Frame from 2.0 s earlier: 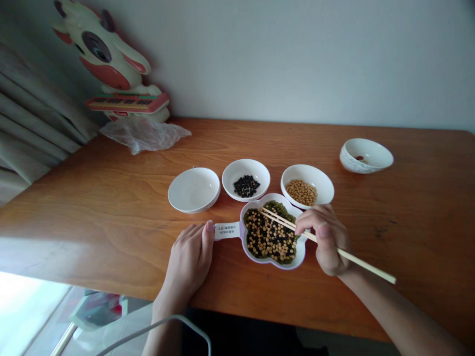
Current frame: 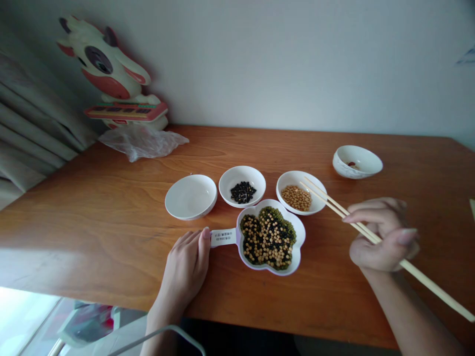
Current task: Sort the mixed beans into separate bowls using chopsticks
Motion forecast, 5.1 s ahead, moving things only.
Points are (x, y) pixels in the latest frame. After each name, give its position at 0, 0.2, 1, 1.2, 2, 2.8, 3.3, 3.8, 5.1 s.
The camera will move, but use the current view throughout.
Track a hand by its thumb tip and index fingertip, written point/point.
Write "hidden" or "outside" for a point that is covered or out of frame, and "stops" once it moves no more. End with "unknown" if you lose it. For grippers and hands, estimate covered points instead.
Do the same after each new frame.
pair of wooden chopsticks: (370, 235) (367, 237) (331, 248) (330, 247) (349, 256) (363, 253) (349, 242) (346, 235) (344, 233)
right hand: (403, 236)/(346, 223) (401, 236)/(344, 225) (337, 242)/(308, 244) (337, 238)/(307, 242) (376, 255)/(321, 249) (395, 250)/(331, 242) (377, 225)/(323, 241) (378, 212)/(321, 233) (366, 210)/(318, 232)

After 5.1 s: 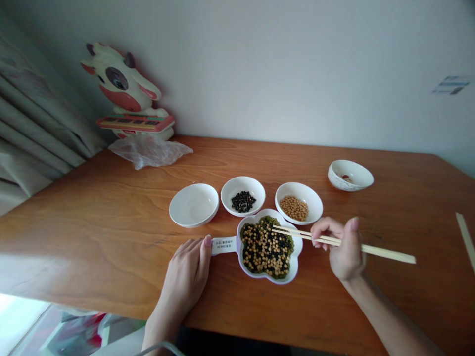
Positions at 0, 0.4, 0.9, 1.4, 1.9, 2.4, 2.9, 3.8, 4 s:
pair of wooden chopsticks: (338, 242) (348, 234) (303, 169) (304, 190) (290, 200) stops
right hand: (357, 221)/(315, 242) (379, 210)/(324, 232) (303, 137)/(281, 183) (275, 177)/(290, 211) (265, 187)/(283, 218) (262, 191)/(281, 219) (263, 189)/(281, 218) (264, 187)/(284, 218) (262, 190)/(280, 218)

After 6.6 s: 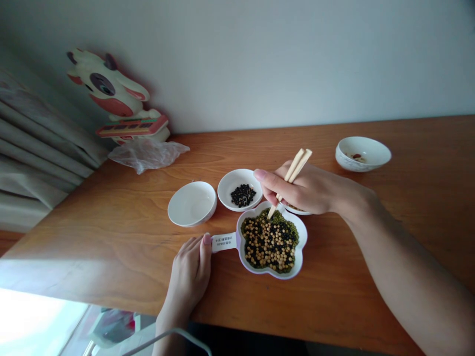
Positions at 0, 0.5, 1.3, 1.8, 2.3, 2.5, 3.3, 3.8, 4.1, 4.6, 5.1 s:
pair of wooden chopsticks: (287, 182) (285, 184) (285, 184) (285, 181) (286, 183) (288, 180) (303, 170) (335, 152) (331, 149) (276, 179) (273, 183)
right hand: (256, 177)/(280, 207) (255, 180)/(277, 209) (255, 180)/(277, 208) (256, 176)/(280, 205) (256, 174)/(276, 204) (259, 172)/(278, 204) (274, 154)/(291, 195) (315, 118)/(310, 173) (306, 115)/(297, 170) (254, 163)/(260, 190) (253, 166)/(257, 195)

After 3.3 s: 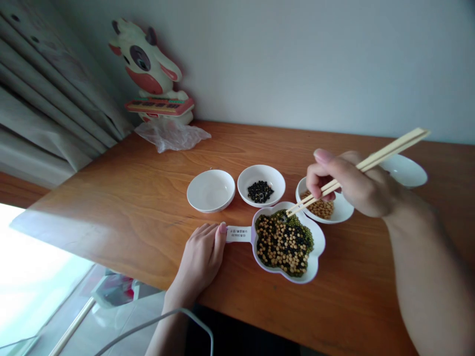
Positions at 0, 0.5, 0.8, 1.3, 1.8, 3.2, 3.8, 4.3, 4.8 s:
pair of wooden chopsticks: (346, 177) (389, 164) (391, 159) (309, 181) (304, 184) (296, 184) stops
right hand: (318, 155)/(322, 200) (378, 123)/(349, 181) (372, 117)/(338, 175) (290, 160)/(285, 190) (287, 163)/(281, 193) (283, 164)/(276, 195) (287, 161)/(279, 194) (291, 159)/(281, 195) (293, 158)/(280, 195)

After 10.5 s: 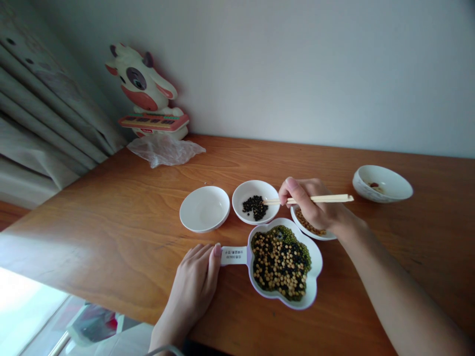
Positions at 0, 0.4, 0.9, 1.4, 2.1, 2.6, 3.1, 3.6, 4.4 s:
right hand: (287, 184)/(286, 206) (293, 179)/(288, 203) (290, 179)/(285, 202) (295, 177)/(288, 202) (289, 181)/(282, 204) (294, 179)/(287, 204) (292, 180)/(285, 204) (295, 173)/(283, 200) (290, 177)/(283, 202)

